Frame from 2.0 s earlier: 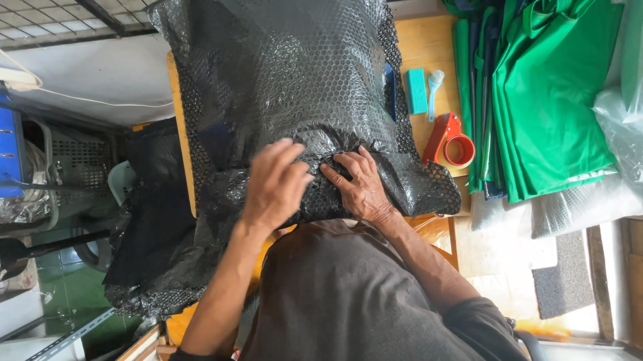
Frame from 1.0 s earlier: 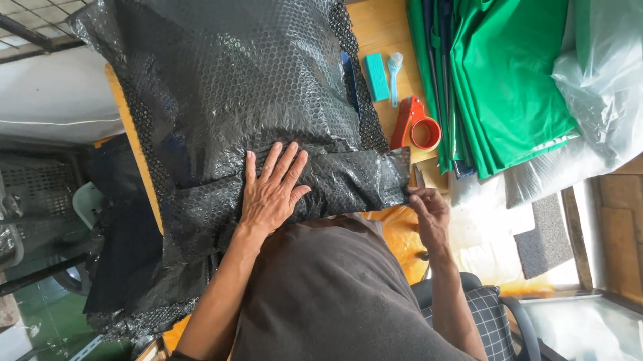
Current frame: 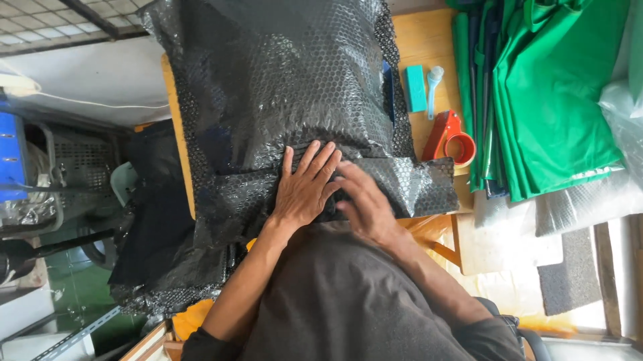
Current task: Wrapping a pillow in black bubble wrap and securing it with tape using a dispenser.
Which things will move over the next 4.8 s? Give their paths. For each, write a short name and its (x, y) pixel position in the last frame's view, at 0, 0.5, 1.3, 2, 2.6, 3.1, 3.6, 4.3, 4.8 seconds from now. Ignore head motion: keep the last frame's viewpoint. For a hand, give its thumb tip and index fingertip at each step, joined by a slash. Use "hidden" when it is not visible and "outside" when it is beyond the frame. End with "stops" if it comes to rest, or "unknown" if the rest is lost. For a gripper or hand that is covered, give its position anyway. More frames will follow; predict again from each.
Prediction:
black bubble wrap around pillow: (291, 115) (283, 112) (286, 112) (286, 111) (288, 112) (287, 110) (285, 110) (284, 107) (280, 106)
left hand: (340, 183)/(341, 152) (178, 174)/(168, 168) (195, 196)/(191, 201) (300, 186)/(293, 162) (301, 181)/(286, 174) (290, 189)/(276, 187) (291, 174)/(280, 163) (328, 180)/(328, 159) (328, 180)/(330, 158)
right hand: (333, 204)/(335, 178) (286, 195)/(277, 163) (284, 198)/(275, 163) (297, 187)/(292, 153) (331, 175)/(336, 170) (345, 203)/(336, 200) (327, 165)/(336, 164) (417, 199)/(413, 172) (429, 181)/(443, 166)

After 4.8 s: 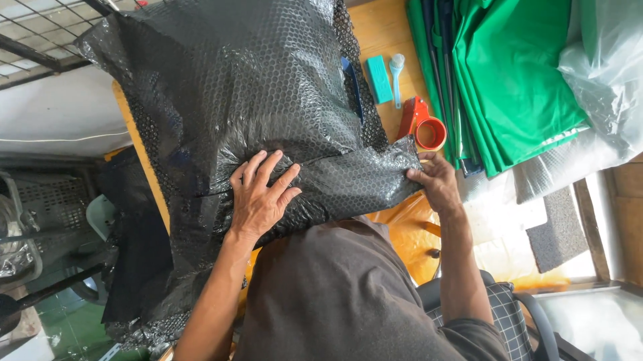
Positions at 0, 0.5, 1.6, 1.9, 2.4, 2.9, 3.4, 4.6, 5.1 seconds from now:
red tape dispenser: (421, 125) (421, 120) (319, 180) (316, 184) (313, 183) (308, 178) (306, 181) (306, 174) (306, 171)
left hand: (301, 189)/(299, 167) (302, 190)/(300, 167) (286, 180)/(288, 165) (275, 154)/(269, 133) (287, 141)/(274, 122) (283, 143)/(264, 116) (272, 134)/(256, 113) (305, 184)/(310, 161) (302, 179)/(306, 158)
right hand: (405, 172)/(416, 154) (396, 123)/(418, 135) (332, 180)/(327, 187) (326, 191)/(324, 191) (323, 190)/(325, 189) (309, 201)/(322, 186) (309, 204)/(322, 189) (299, 192)/(317, 184) (299, 188)/(315, 184)

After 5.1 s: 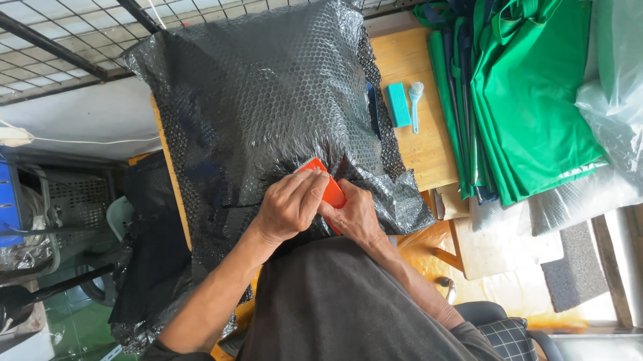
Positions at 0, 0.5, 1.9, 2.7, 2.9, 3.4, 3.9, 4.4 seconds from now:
red tape dispenser: (325, 187) (336, 180) (440, 155) stops
strip of clear tape: hidden hidden (336, 185) (378, 169) (363, 179) (342, 175) (372, 170) (382, 166)
left hand: (325, 193)/(330, 174) (334, 196)/(311, 178) (284, 195)/(302, 157) (329, 201)/(316, 187) (322, 196)/(322, 190) (314, 192)/(315, 188) (315, 193)/(317, 192) (369, 190)/(371, 187)
right hand: (316, 203)/(332, 200) (331, 190)/(344, 191) (341, 183)/(343, 176) (391, 171)/(393, 165) (373, 182)/(376, 176) (349, 189)/(351, 175) (373, 188)/(389, 155) (382, 186)/(402, 160)

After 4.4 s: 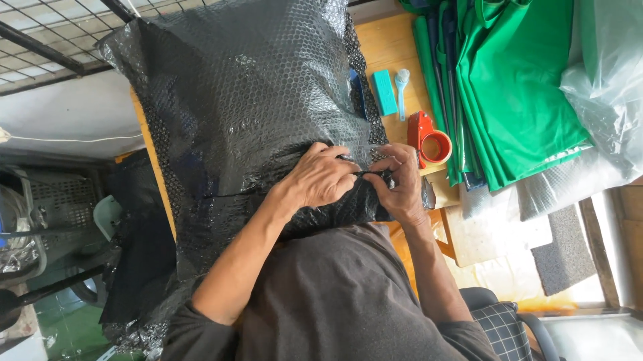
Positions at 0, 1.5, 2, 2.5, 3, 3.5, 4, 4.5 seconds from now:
strip of clear tape: (366, 153) (300, 187) (295, 180) (297, 180) (296, 182) (294, 181) (298, 176) (292, 176)
left hand: (353, 177)/(356, 175) (293, 179)/(292, 168) (291, 179)/(289, 167) (297, 189)/(285, 167) (295, 182)/(284, 168) (289, 178)/(266, 168) (290, 173)/(268, 167) (283, 166)/(269, 167)
right hand: (367, 174)/(385, 146) (308, 184)/(312, 176) (301, 183)/(305, 173) (299, 180)/(304, 171) (299, 181)/(324, 147) (296, 178)/(323, 164) (299, 165)/(321, 162) (291, 166)/(318, 158)

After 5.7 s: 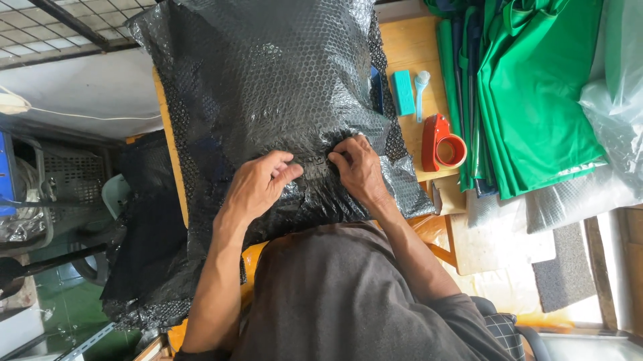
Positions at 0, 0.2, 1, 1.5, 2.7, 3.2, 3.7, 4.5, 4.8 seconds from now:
red tape dispenser: (442, 144) (442, 144) (441, 138) (441, 136) (278, 183) (280, 182) (280, 181) (301, 210) (307, 216)
left hand: (301, 164)/(291, 159) (291, 192)/(286, 188) (290, 181)/(267, 173) (287, 176)/(258, 166) (165, 159)/(196, 164) (202, 204)/(191, 210) (233, 186)/(227, 190) (246, 172)/(290, 171) (276, 184)/(292, 182)
right hand: (329, 155)/(338, 152) (347, 155)/(352, 154) (419, 147)/(439, 149) (423, 146)/(440, 147) (286, 192)/(290, 187) (288, 193)/(292, 186) (289, 192)/(294, 186) (311, 227)/(318, 221) (314, 234)/(321, 228)

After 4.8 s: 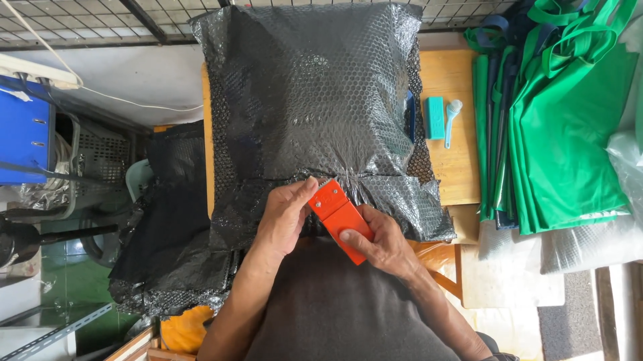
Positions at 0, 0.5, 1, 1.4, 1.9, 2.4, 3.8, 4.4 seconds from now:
red tape dispenser: (342, 220) (339, 218) (338, 220) (338, 222) (338, 225) (336, 225) (487, 164) (470, 177)
strip of clear tape: hidden hidden hidden (319, 188) (319, 189) (318, 189) hidden (345, 185)
left hand: (313, 185)/(326, 186) (323, 180)/(330, 181) (316, 174)/(326, 176) (312, 171)/(321, 171) (310, 174)/(319, 173) (310, 172)/(320, 169) (311, 228)/(341, 169) (281, 224)/(353, 176)
right hand: (343, 238)/(348, 234) (338, 251)/(353, 229) (339, 251)/(352, 231) (339, 254)/(351, 232) (340, 256)/(351, 234) (337, 255)/(346, 232) (464, 174)/(480, 179) (421, 167)/(425, 159)

